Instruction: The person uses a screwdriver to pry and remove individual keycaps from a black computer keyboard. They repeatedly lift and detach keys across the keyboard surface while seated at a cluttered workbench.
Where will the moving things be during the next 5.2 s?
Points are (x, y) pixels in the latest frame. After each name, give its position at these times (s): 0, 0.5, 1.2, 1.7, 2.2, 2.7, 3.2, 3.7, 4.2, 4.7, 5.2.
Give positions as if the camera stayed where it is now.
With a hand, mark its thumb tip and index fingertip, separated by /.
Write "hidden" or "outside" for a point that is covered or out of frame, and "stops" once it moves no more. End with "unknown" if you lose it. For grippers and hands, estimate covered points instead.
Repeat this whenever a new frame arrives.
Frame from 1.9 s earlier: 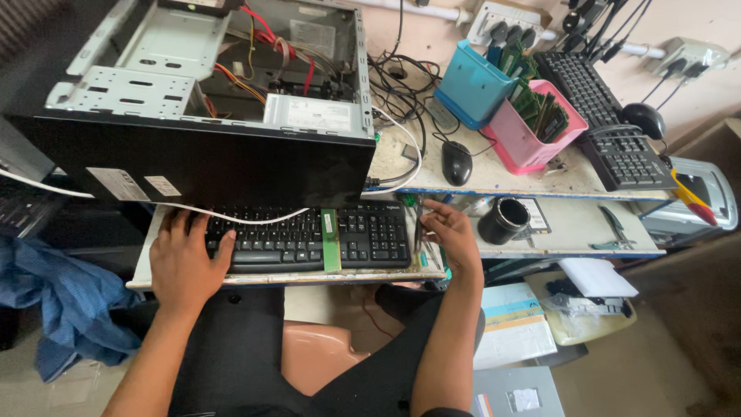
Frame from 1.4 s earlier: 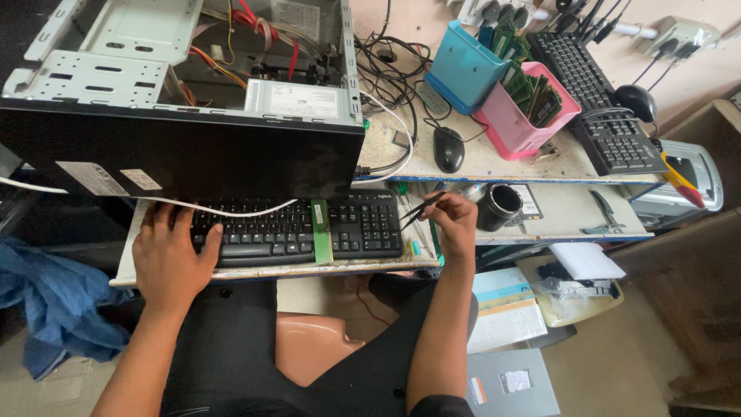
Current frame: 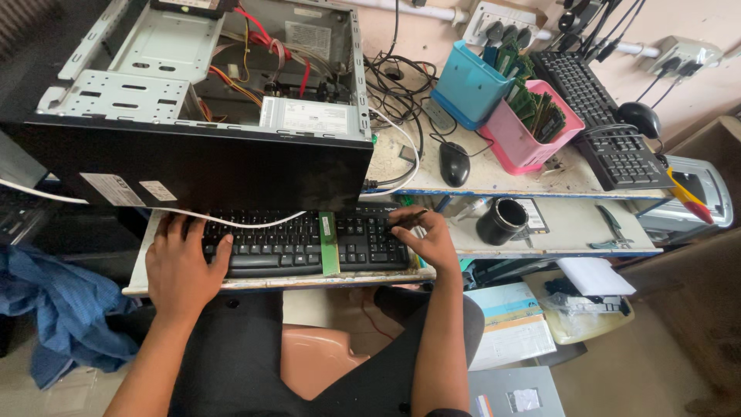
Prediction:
thin black tweezer-like prying tool: (406, 220) (410, 223) (412, 219) (416, 216) (413, 215) (400, 218) (405, 215) (419, 221) (421, 225) (418, 225) (409, 221)
left hand: (228, 241)/(201, 215) (229, 240)/(199, 214) (228, 241)/(200, 216) (228, 240)/(201, 214) (229, 240)/(201, 215) (228, 240)/(199, 215) (228, 241)/(200, 215) (218, 241)/(212, 237) (351, 268)/(347, 251) (378, 261)/(371, 242) (380, 261)/(377, 244)
right hand: (395, 232)/(393, 217) (390, 237)/(390, 206) (392, 236)/(390, 205) (398, 227)/(402, 205) (398, 222)/(399, 211) (387, 229)/(394, 229) (388, 226)/(393, 222) (404, 221)/(409, 225) (404, 224)/(418, 224) (400, 225)/(417, 222) (396, 215)/(409, 212)

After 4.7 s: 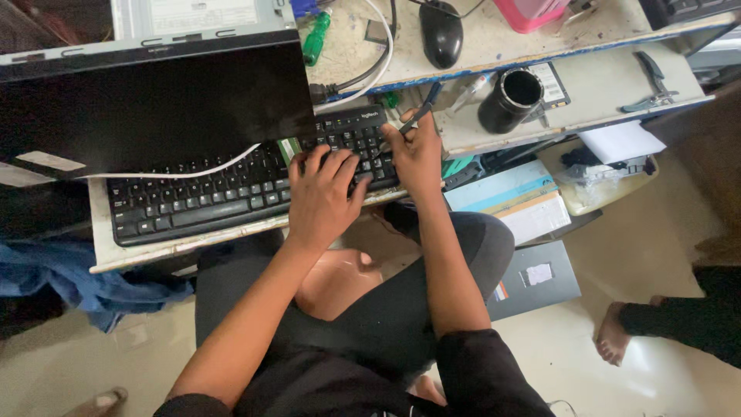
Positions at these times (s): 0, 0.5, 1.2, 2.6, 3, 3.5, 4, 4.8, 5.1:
thin black tweezer-like prying tool: (408, 126) (398, 122) hidden hidden (401, 151) (398, 155) (393, 156) (398, 160) (397, 161)
right hand: (386, 130)/(405, 122) (381, 117)/(396, 110) (413, 127)/(406, 103) (396, 152)/(403, 156) (396, 156)/(402, 157) (382, 158)/(396, 159) (383, 158)/(397, 153) (385, 161)/(401, 157) (387, 160)/(401, 161)

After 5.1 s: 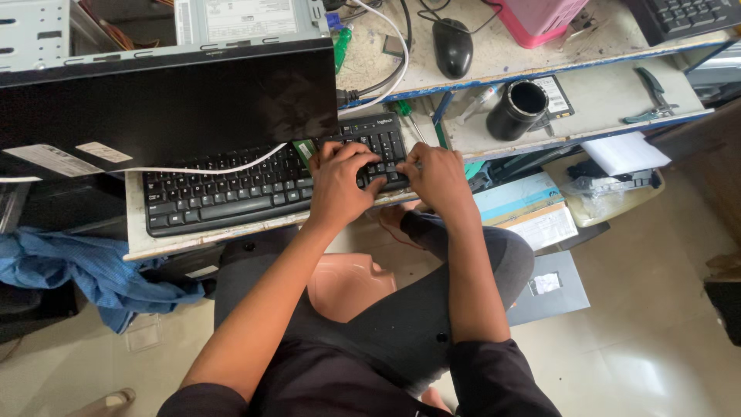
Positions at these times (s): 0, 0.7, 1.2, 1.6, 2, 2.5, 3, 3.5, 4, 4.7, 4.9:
thin black tweezer-like prying tool: (409, 166) (408, 163) (411, 163) (407, 160) (400, 164) (399, 160) (402, 160) (399, 164) (384, 165) (401, 159) (398, 165)
left hand: (384, 184)/(378, 162) (384, 177)/(377, 164) (382, 173)/(374, 166) (355, 173)/(349, 169) (352, 177)/(349, 158) (372, 182)/(366, 159) (370, 183)/(367, 158) (373, 176)/(367, 165) stops
right hand: (399, 165)/(413, 166) (399, 163)/(410, 162) (401, 162)/(416, 162) (399, 158)/(411, 157) (388, 166)/(401, 164) (387, 160)/(406, 160) (387, 162)/(404, 158) (385, 163)/(404, 163) (384, 163)/(402, 169) (387, 160)/(408, 166) (382, 168)/(406, 168)

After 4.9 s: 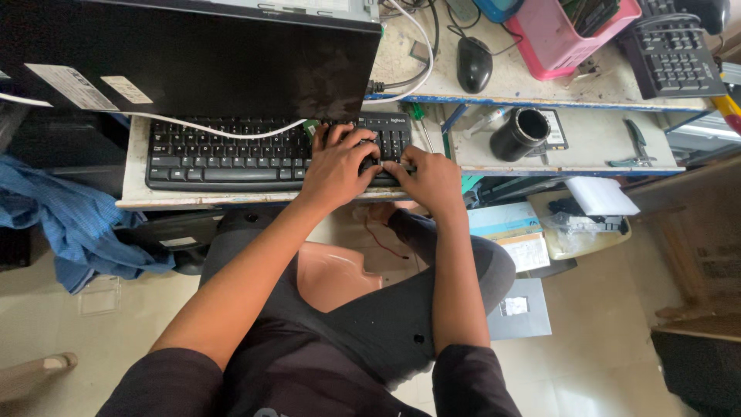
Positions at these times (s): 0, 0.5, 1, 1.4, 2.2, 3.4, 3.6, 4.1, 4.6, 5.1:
thin black tweezer-like prying tool: (402, 166) (418, 154) hidden hidden (397, 157) (402, 149) (408, 148) (393, 145) stops
left hand: (376, 172)/(371, 160) (369, 166)/(359, 149) (381, 168)/(376, 144) (373, 172)/(371, 146) (376, 164)/(372, 143) (368, 153)/(358, 144) (368, 158)/(356, 138) (379, 165)/(372, 139) stops
right hand: (387, 165)/(408, 169) (403, 151)/(412, 152) (393, 151)/(404, 154) (384, 147)/(386, 155) (391, 158)/(402, 153) (396, 144)/(402, 144) (400, 144)/(406, 143) (397, 145)/(394, 143) (382, 139)/(388, 142) (389, 144)/(402, 143)

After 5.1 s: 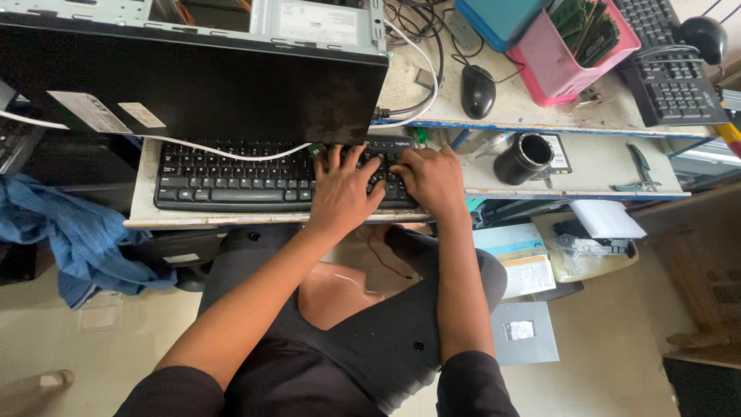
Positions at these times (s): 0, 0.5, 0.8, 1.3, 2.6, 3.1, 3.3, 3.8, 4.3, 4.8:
thin black tweezer-like prying tool: (398, 169) (395, 169) (393, 164) (396, 157) (407, 176) (411, 176) (412, 176) (415, 176) (404, 177) (397, 178)
left hand: (381, 186)/(375, 161) (376, 182)/(376, 161) (376, 182)/(373, 166) (377, 179)/(376, 163) (391, 192)/(384, 168) (391, 193)/(389, 171) (391, 193)/(389, 175) (389, 192)/(387, 171) stops
right hand: (394, 166)/(407, 166) (391, 165)/(407, 164) (390, 157)/(403, 159) (391, 155)/(403, 159) (407, 176)/(412, 175) (402, 173)/(405, 177) (401, 172)/(404, 176) (410, 178)/(411, 171) stops

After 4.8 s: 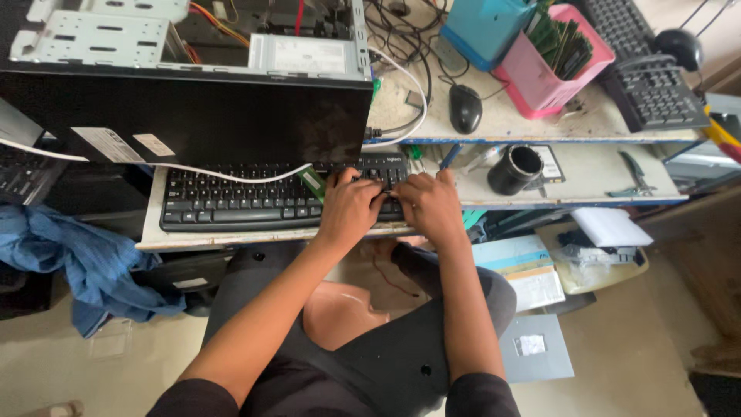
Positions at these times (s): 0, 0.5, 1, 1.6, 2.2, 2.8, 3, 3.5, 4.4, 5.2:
thin black tweezer-like prying tool: (394, 193) (413, 188) (406, 209) (404, 209) (401, 209) (403, 209) (398, 209) (425, 191) (409, 206) hidden
green RAM stick: (315, 184) (315, 184) (315, 184) (315, 184) (315, 184) (315, 184) (315, 184) (330, 194) (315, 184) (315, 184)
left hand: (385, 195)/(382, 185) (359, 184)/(357, 172) (384, 219)/(378, 203) (385, 217)/(380, 202) (383, 214)/(378, 206) (383, 215)/(379, 205) (383, 214)/(379, 203) (356, 187)/(348, 185) (374, 215)/(371, 209) (384, 222)/(388, 201)
right hand: (403, 196)/(398, 191) (407, 189)/(409, 185) (407, 211)/(406, 205) (400, 201)/(403, 201) (401, 210)/(402, 204) (400, 211)/(402, 204) (398, 210)/(398, 205) (409, 192)/(412, 183) (421, 207)/(412, 202) (397, 209)/(398, 209)

